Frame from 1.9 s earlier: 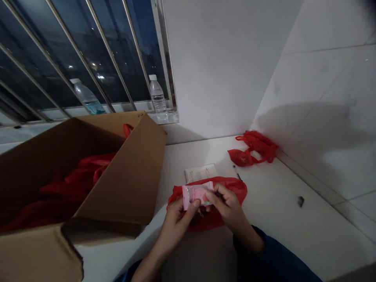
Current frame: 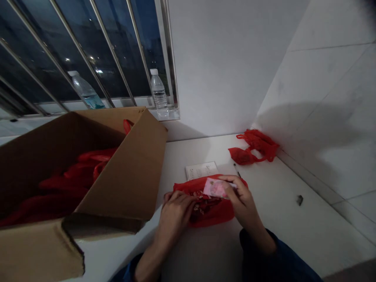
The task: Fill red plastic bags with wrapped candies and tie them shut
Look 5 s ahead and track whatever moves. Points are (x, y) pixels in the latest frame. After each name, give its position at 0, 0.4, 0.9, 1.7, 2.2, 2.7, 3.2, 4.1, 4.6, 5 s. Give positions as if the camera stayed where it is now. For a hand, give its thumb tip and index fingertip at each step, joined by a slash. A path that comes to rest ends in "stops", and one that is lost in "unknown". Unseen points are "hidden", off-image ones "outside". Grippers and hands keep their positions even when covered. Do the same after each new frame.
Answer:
pink wrapped candy: (216, 188) (207, 201) (208, 192) (209, 190) hidden hidden hidden hidden hidden hidden
red candy with white ends: hidden hidden (207, 203) (207, 203) (202, 193) (199, 190) (199, 195) (197, 203) (199, 209) (206, 198)
left hand: (193, 202)/(197, 200) (193, 213)/(190, 192) (192, 212)/(195, 196) (193, 202)/(198, 190) (190, 199)/(199, 193) (189, 196)/(189, 202) (194, 200)/(194, 206) (196, 201)/(196, 211) (194, 197)/(192, 215) (185, 194)/(192, 212)
right hand: (225, 183)/(220, 180) (216, 197)/(214, 191) (214, 198)/(211, 199) (225, 201)/(218, 194) (208, 200)/(206, 190) (211, 193)/(207, 193) (212, 193)/(205, 189) (206, 195)/(200, 201) (203, 198)/(203, 204) (213, 189)/(216, 200)

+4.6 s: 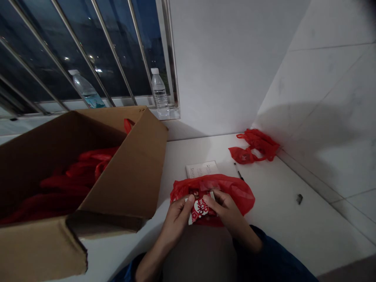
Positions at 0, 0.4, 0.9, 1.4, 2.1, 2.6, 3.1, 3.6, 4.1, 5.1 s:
red candy with white ends: (201, 207) (207, 196) (201, 193) stops
red candy with white heart label: hidden hidden hidden (211, 199) (202, 195) (203, 207) (198, 208) (199, 208) (203, 202) (222, 215)
left hand: (195, 196)/(193, 213) (186, 193)/(193, 211) (198, 202)/(200, 210) (204, 204)/(203, 214) (201, 202)/(199, 212) (199, 200)/(198, 194) (193, 196)/(191, 206) (193, 196)/(193, 204) (195, 198)/(197, 192) (184, 205)/(181, 188)
right hand: (204, 196)/(204, 202) (214, 187)/(217, 199) (225, 210)/(215, 205) (220, 197)/(213, 195) (207, 197)/(209, 184) (201, 211)/(202, 212) (206, 201)/(208, 211) (207, 200)/(208, 209) (213, 195)/(211, 204) (243, 192)/(248, 197)

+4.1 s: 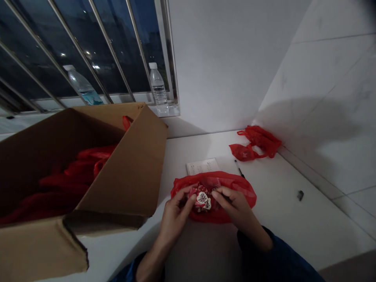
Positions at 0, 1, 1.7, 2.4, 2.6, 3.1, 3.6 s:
red plastic bag of large candies: (213, 197) (215, 201) (241, 185) (221, 178) (220, 181) (216, 188) (211, 179)
red candy with white heart label: (203, 200) (223, 212) hidden hidden hidden hidden hidden
left hand: (196, 196)/(197, 190) (185, 202)/(181, 185) (168, 133)/(155, 121) (206, 159)/(197, 138) (218, 165)/(214, 148) (201, 152)/(211, 150) (184, 145)/(179, 141)
right hand: (214, 192)/(212, 201) (244, 189)/(249, 194) (270, 126)/(268, 119) (217, 143)/(208, 147) (220, 139)/(210, 145) (218, 160)/(215, 159) (231, 171)/(239, 176)

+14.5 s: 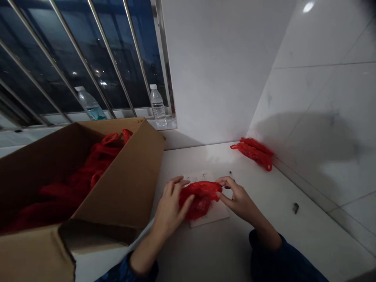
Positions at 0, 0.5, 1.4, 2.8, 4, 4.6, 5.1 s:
red plastic bag of small candies: (199, 198) (208, 198) (210, 193) (203, 212) (205, 211) stops
left hand: (191, 195)/(190, 184) (190, 187)/(195, 181) (188, 204)/(196, 200) (182, 228)/(182, 204) (190, 193)/(187, 205) (190, 215)/(193, 214) (188, 217)/(189, 223)
right hand: (218, 192)/(216, 184) (223, 181)/(223, 184) (232, 177)/(233, 182) unknown

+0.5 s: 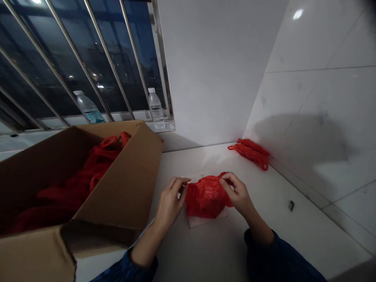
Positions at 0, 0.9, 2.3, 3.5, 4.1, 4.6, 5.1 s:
red plastic bag of small candies: (206, 197) (208, 192) (202, 212) (204, 210) (204, 209) (206, 210) (208, 210)
left hand: (189, 187)/(193, 181) (188, 203)/(194, 199) (181, 228)/(181, 204) (189, 193)/(187, 205) (189, 215)/(193, 214) (188, 217)/(188, 223) (184, 221)/(186, 210)
right hand: (221, 180)/(221, 184) (230, 176)/(230, 181) unknown

